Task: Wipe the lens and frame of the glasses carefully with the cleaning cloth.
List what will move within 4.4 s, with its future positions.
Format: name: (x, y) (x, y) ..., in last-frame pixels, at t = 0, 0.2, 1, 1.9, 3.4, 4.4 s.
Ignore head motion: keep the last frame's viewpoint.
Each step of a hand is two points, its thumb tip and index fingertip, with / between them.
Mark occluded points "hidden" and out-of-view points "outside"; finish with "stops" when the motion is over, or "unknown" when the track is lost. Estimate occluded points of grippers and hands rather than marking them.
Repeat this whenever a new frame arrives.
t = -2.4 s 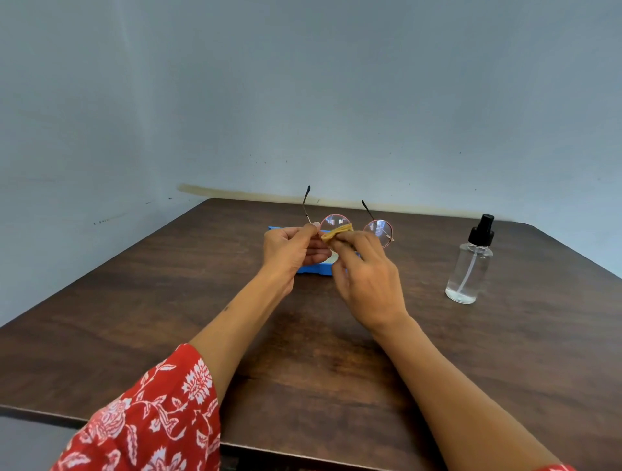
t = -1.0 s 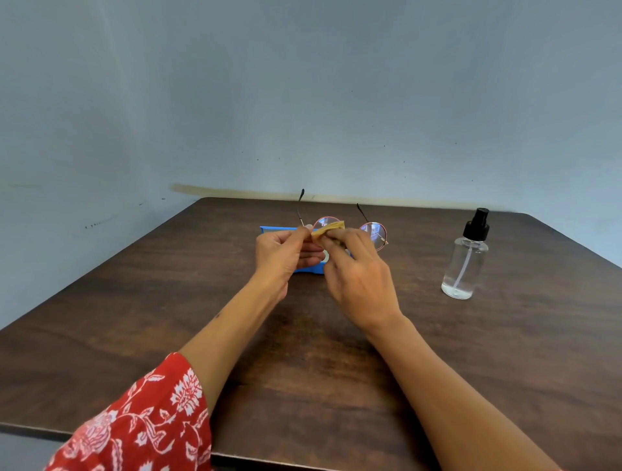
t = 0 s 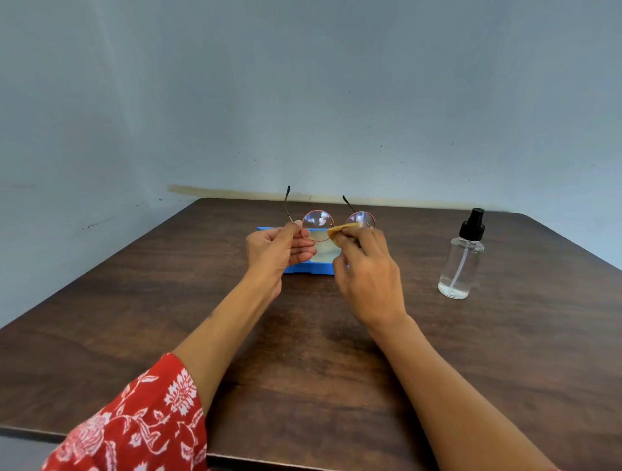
yellow cleaning cloth: (341, 230) (352, 227) (345, 223) (357, 222) (371, 219) (373, 222)
right hand: (345, 249)/(337, 234) (356, 248)/(347, 231) (350, 248)/(343, 224) (361, 244)/(355, 222) (375, 244)/(371, 219) (376, 245)/(371, 222)

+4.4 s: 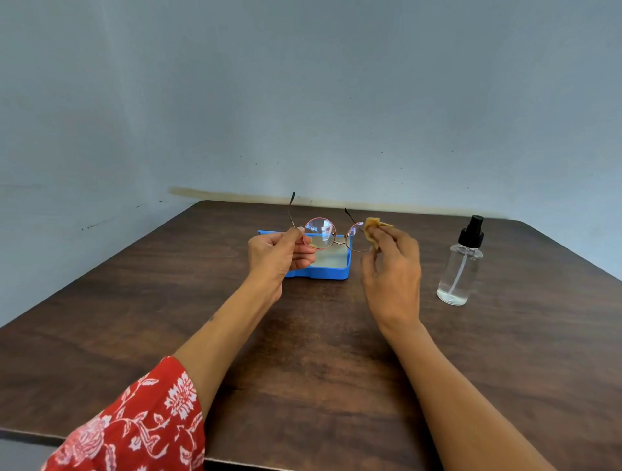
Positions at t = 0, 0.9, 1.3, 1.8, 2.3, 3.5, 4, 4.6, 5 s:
yellow cleaning cloth: (373, 227) (355, 232) (343, 234) (344, 235) (343, 236) (351, 235) (352, 233) (368, 227) (354, 227)
right hand: (376, 250)/(371, 228) (357, 255)/(351, 233) (347, 258)/(340, 239) (348, 258)/(342, 239) (349, 257)/(343, 238) (357, 253)/(353, 233) (358, 251)/(354, 230) (372, 246)/(371, 225) (360, 249)/(357, 227)

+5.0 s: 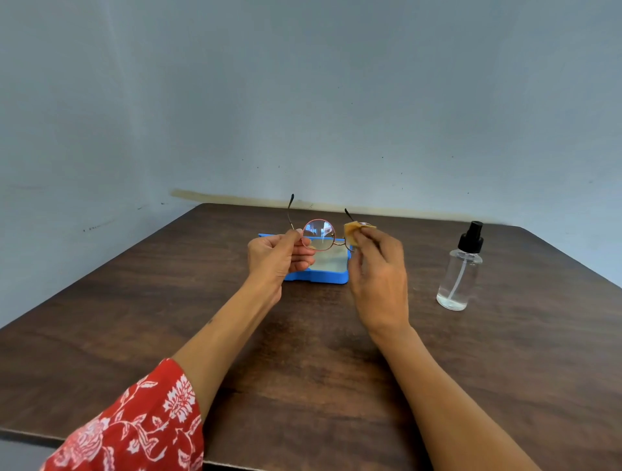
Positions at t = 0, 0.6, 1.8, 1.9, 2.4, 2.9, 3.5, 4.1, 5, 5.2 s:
round metal-frame glasses: (338, 235) (336, 235) (355, 264) (355, 263) (355, 265) (353, 264) (351, 265) (351, 287) stops
yellow cleaning cloth: (355, 231) (336, 245) (381, 263) (387, 268) (383, 267) (385, 264) (381, 263) (393, 259) (391, 259) (404, 237)
left hand: (300, 230)/(310, 242) (298, 231)/(306, 241) (327, 246)/(330, 249) (327, 244)/(329, 246) (328, 245)/(330, 245) (326, 243)/(328, 241) (318, 246)/(320, 244) (315, 282)/(317, 280) (316, 288)/(318, 282) (318, 289)/(319, 282)
right hand: (360, 253)/(358, 231) (343, 267)/(338, 246) (405, 263)/(399, 253) (402, 262)/(397, 255) (388, 265)/(383, 257) (399, 279)/(392, 256) (378, 265)/(383, 258) (391, 257)/(395, 250) (392, 252)/(397, 248) (403, 232)/(409, 226)

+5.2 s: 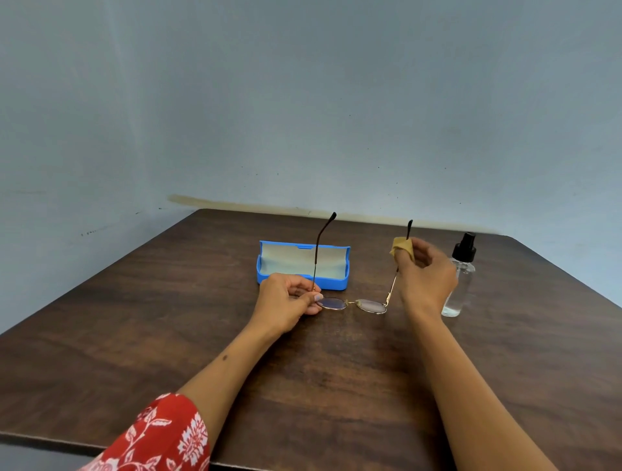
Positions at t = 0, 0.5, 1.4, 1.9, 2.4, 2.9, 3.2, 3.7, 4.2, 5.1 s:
yellow cleaning cloth: (401, 247) (401, 237) (391, 265) (403, 233) (405, 236) (389, 268) (390, 269) (406, 222) (390, 198) (312, 273)
right hand: (400, 241)/(406, 236) (404, 231)/(404, 228) (392, 261)/(392, 258) (403, 226)/(405, 222) (404, 229)/(406, 226) (387, 266)/(387, 264) (388, 267)/(389, 265) (404, 217)/(407, 213) (385, 201)/(388, 184) (310, 274)/(311, 265)

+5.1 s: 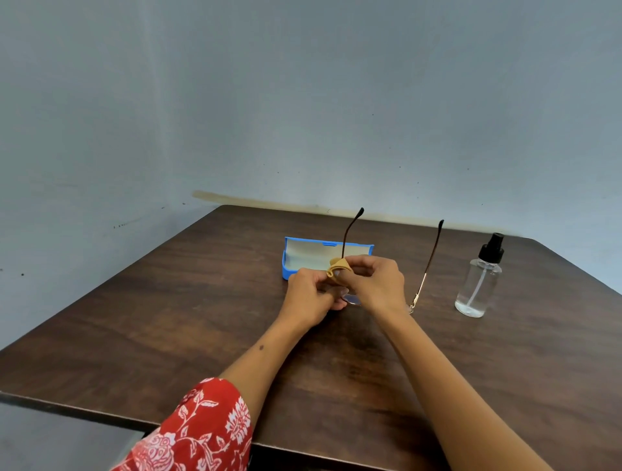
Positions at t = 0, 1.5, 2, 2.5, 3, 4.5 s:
yellow cleaning cloth: (338, 269) (343, 240) (343, 237) (343, 239) (344, 233) (343, 242)
right hand: (336, 270)/(337, 262) (341, 236)/(344, 235) (339, 232)/(342, 231) (340, 236)/(343, 233) (341, 234)/(344, 230) (339, 242)/(342, 239)

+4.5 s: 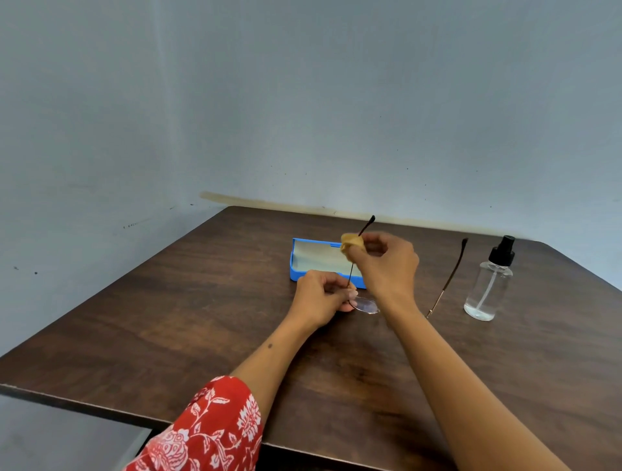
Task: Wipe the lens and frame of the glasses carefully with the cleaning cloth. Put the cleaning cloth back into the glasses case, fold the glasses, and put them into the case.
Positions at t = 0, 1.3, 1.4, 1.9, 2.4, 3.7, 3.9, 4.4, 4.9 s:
round metal-frame glasses: (383, 304) (382, 304) (382, 305) (382, 306) (387, 302) (456, 317) stops
yellow cleaning cloth: (352, 243) (350, 259) (354, 241) (352, 256) (366, 216) (475, 310) (472, 315) (485, 321) (384, 311)
left hand: (351, 293)/(355, 291) (350, 293)/(357, 290) (353, 291)/(357, 288) (352, 293)/(357, 290) (354, 293)/(358, 291) (398, 302)/(399, 292) (398, 306)/(400, 297) (393, 311)/(390, 291) (388, 331)/(381, 321)
right hand: (348, 243)/(351, 240) (349, 258)/(349, 251) (350, 241)/(353, 238) (347, 256)/(349, 251) (362, 212)/(369, 210) (473, 306)/(475, 306) (471, 312)/(471, 307) (484, 312)/(487, 306) (383, 316)/(391, 303)

